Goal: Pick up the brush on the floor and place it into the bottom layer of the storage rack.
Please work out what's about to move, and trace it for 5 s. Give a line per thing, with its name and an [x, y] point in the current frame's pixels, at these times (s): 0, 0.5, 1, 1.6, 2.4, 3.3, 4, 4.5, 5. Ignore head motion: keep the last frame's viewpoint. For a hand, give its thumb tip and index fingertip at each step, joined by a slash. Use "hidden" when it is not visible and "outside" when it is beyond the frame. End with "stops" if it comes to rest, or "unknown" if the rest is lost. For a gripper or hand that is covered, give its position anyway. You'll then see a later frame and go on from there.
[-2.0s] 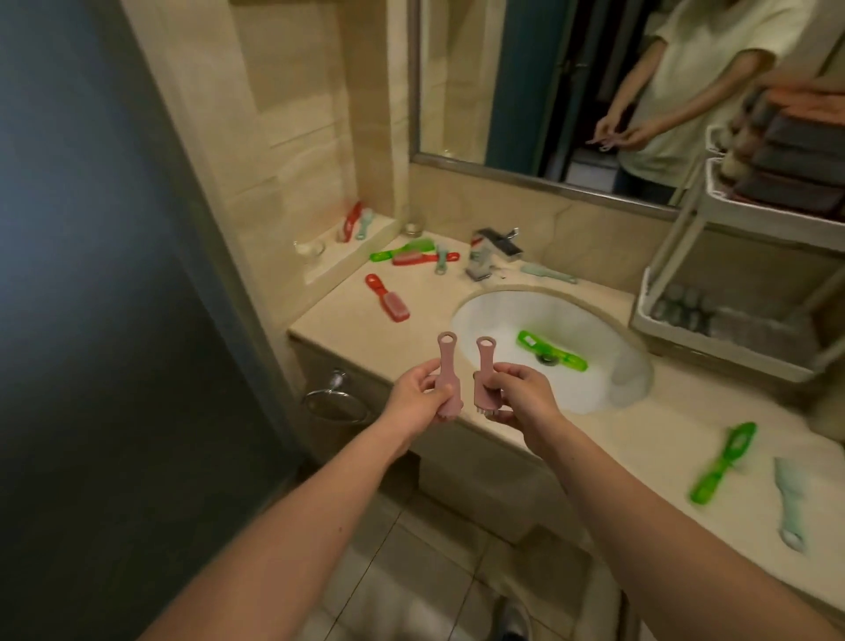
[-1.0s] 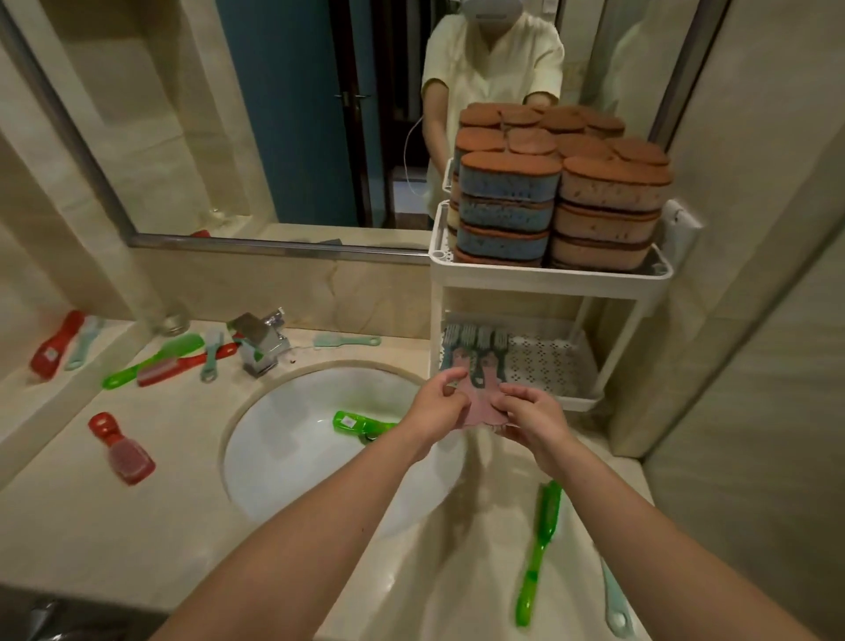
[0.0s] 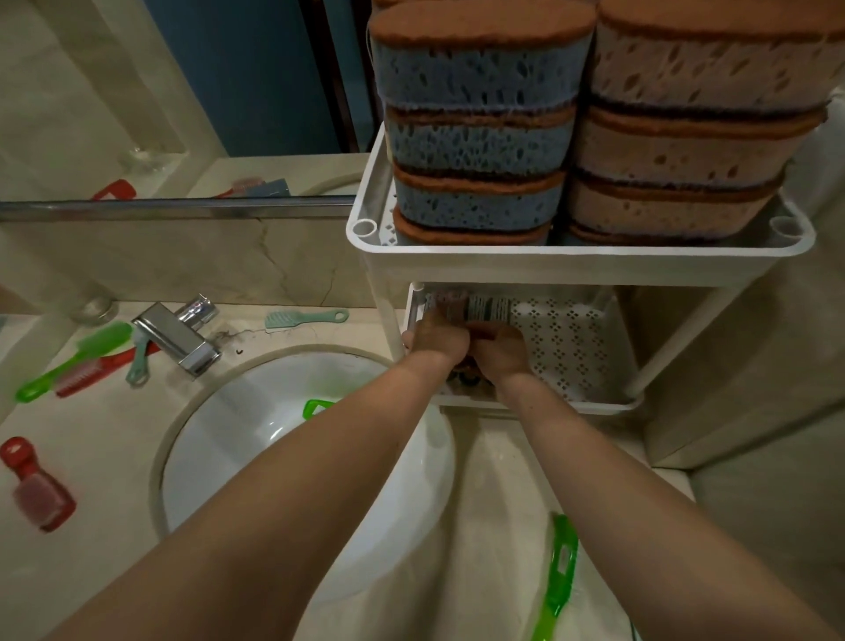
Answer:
small pink brush: [434, 312] [431, 317] [429, 323] [428, 323] [425, 353] stops
small pink brush: [457, 311] [449, 316] [448, 319] [450, 334] [447, 348] stops
left hand: [456, 319]/[461, 321] [445, 339]/[446, 294] [439, 316]/[438, 299] [439, 324]/[434, 298] [255, 501]/[265, 480] outside outside outside outside
right hand: [461, 344]/[451, 329] [454, 338]/[450, 332] [451, 352]/[455, 351] [460, 348]/[456, 342] [316, 485]/[300, 474] outside outside outside outside

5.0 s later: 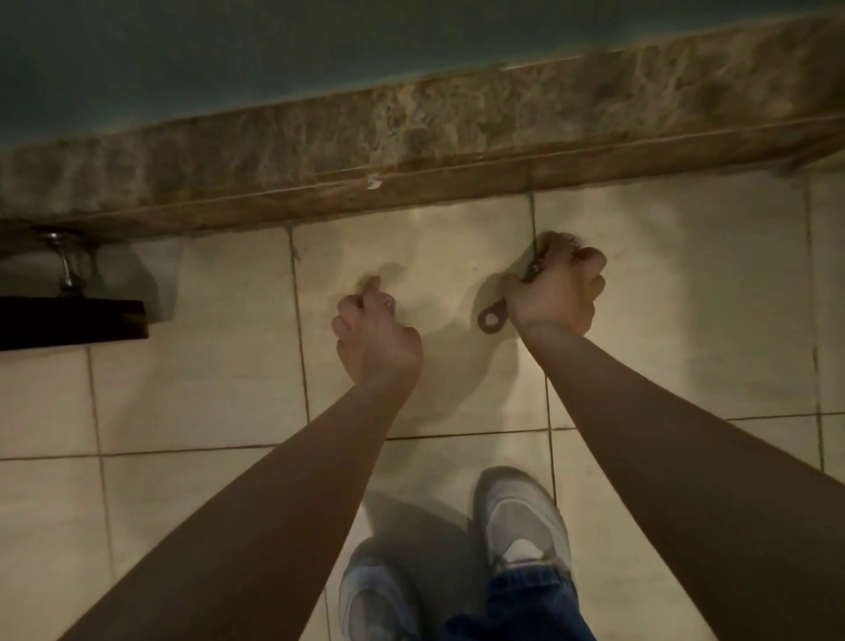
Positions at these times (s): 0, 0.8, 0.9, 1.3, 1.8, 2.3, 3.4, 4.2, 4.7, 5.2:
small pink brush: [379, 303] [408, 339] [418, 348] [537, 375] hidden hidden hidden hidden hidden hidden
small pink brush: [526, 282] [499, 342] [512, 365] outside hidden hidden hidden hidden hidden hidden
left hand: [400, 327]/[372, 280] [420, 336]/[403, 326] [433, 345]/[410, 338] [661, 422]/[596, 360] unknown
right hand: [511, 279]/[541, 246] [486, 336]/[492, 333] [495, 359]/[509, 355] outside unknown

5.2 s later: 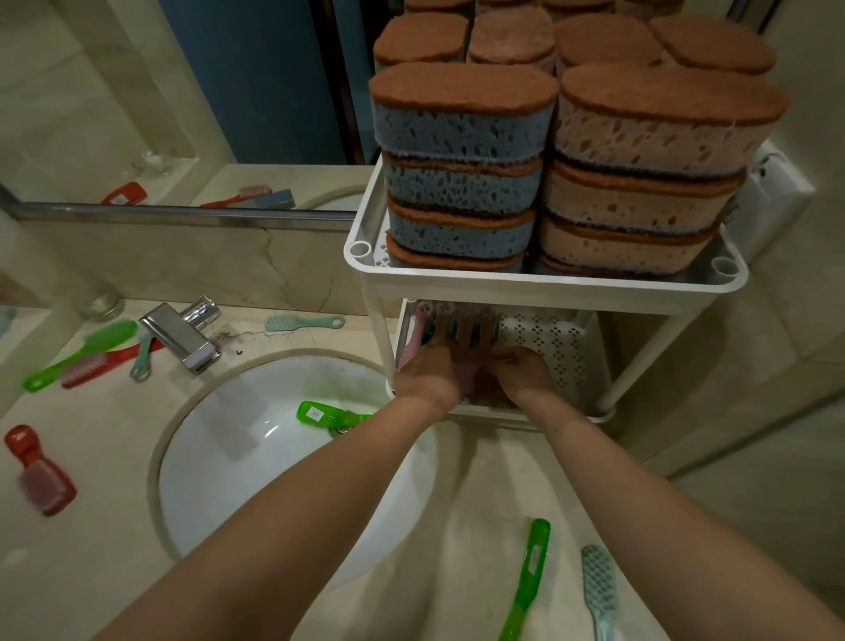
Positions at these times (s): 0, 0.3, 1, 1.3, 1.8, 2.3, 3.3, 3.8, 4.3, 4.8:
bright green brush: [527, 585] [527, 585] [527, 585] [516, 606] [416, 563] [274, 507] [264, 474] [270, 488] [329, 534] [439, 493]
bright green brush: [339, 419] [339, 419] [339, 419] [339, 419] [339, 419] [339, 419] [331, 431] [316, 457] [395, 512] [508, 500]
left hand: [482, 356]/[466, 341] [453, 385]/[465, 375] [502, 564]/[509, 538] [507, 588]/[506, 550] [426, 521]/[426, 522] [271, 464]/[290, 477] [271, 442]/[281, 459] [266, 452]/[283, 464] [329, 515]/[339, 504] [440, 485]/[438, 455]
right hand: [488, 364]/[484, 361] [508, 367]/[502, 360] [552, 552]/[563, 524] [550, 600]/[552, 557] [463, 548]/[438, 532] [318, 463]/[309, 452] [340, 448]/[339, 410] [319, 461]/[310, 473] [391, 522]/[397, 486] [489, 514]/[511, 475]

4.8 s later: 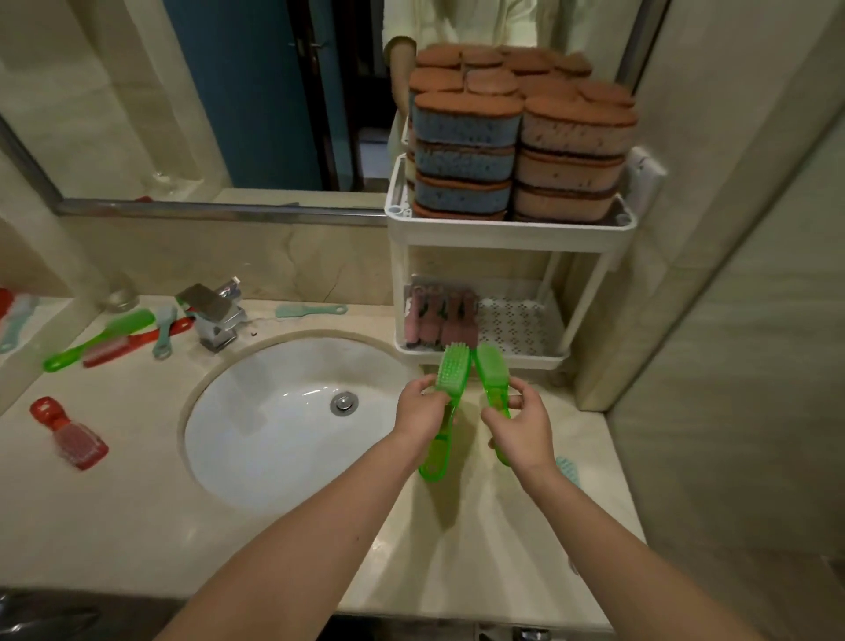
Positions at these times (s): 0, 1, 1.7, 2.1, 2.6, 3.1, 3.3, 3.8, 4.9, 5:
bright green brush: [444, 410] [495, 324] [491, 319] stops
bright green brush: [498, 400] [517, 324] [512, 322] stops
red brush with white bristles: [69, 432] [69, 432] [69, 432] [69, 432] [69, 432] [69, 432] [69, 432] [69, 432] [82, 364] [84, 355]
left hand: [446, 397]/[443, 379] [490, 316]/[495, 304] [487, 316]/[503, 312] [481, 340]/[483, 321] [412, 381]/[416, 363] [252, 402]/[257, 384] [172, 407]/[179, 389] [38, 434]/[46, 420] [75, 365]/[70, 335] [75, 348]/[72, 330]
right hand: [485, 410]/[499, 382] [526, 321]/[514, 313] [516, 323]/[504, 327] [518, 334]/[512, 319] [440, 376]/[434, 367] [298, 385]/[288, 377] [223, 386]/[214, 377] [90, 419]/[92, 410] [86, 325]/[91, 313] [89, 310]/[95, 304]

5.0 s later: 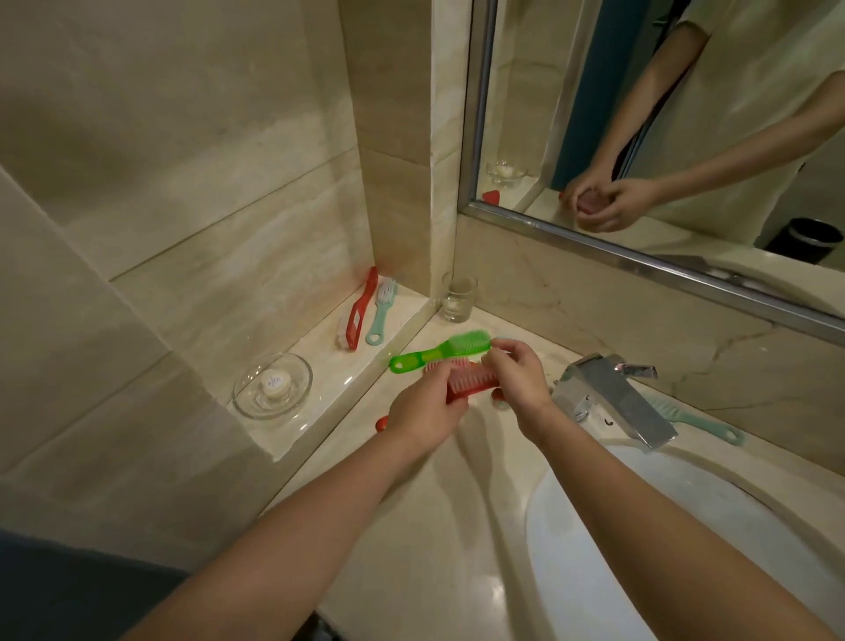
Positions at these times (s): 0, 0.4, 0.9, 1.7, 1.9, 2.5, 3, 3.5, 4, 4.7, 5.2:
bright green brush: [441, 352] [441, 352] [469, 348] [498, 403] [549, 440] outside outside outside outside outside outside
red brush with white bristles: [449, 390] [447, 341] [448, 339] [488, 361] [531, 384] [833, 561] outside outside outside outside outside
left hand: [464, 395]/[460, 368] [461, 343]/[456, 329] [467, 348]/[458, 326] [530, 378]/[502, 364] [583, 410]/[556, 395] [843, 560]/outside outside outside outside outside outside
right hand: [489, 356]/[488, 344] [508, 315]/[488, 327] [504, 312]/[487, 325] [528, 395]/[515, 370] [564, 425]/[561, 393] outside outside outside outside outside outside

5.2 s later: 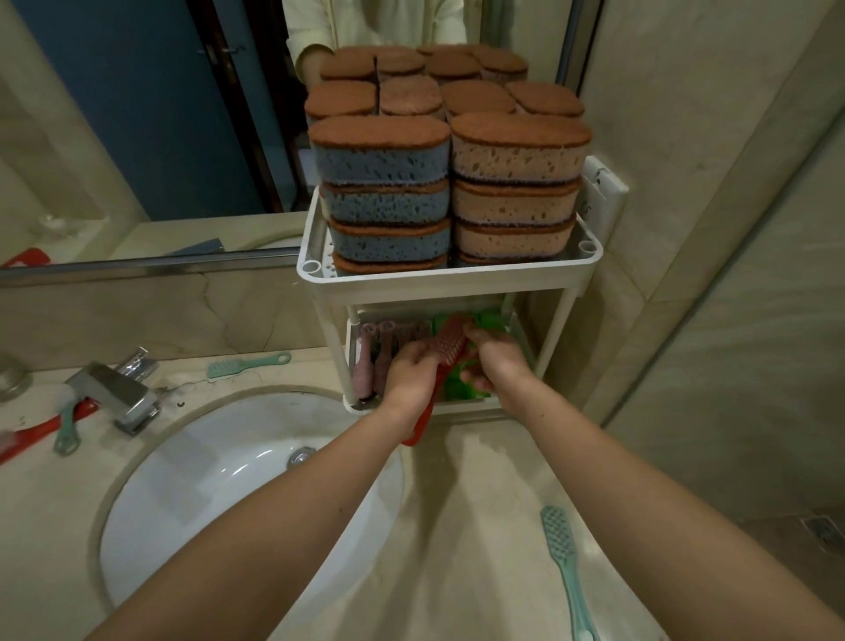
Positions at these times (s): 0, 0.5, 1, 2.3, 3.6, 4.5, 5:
red brush with white bristles: [436, 377] [464, 347] [458, 350] [431, 349] hidden hidden hidden
red brush with white bristles: [38, 431] [38, 431] [38, 431] [38, 431] [38, 431] [57, 435] outside
left hand: [438, 348]/[438, 342] [431, 333]/[446, 320] [442, 362]/[463, 359] [364, 412]/[377, 399] outside outside outside
right hand: [468, 323]/[463, 341] [470, 329]/[469, 323] [462, 359]/[456, 342] [404, 394]/[396, 381] outside outside outside

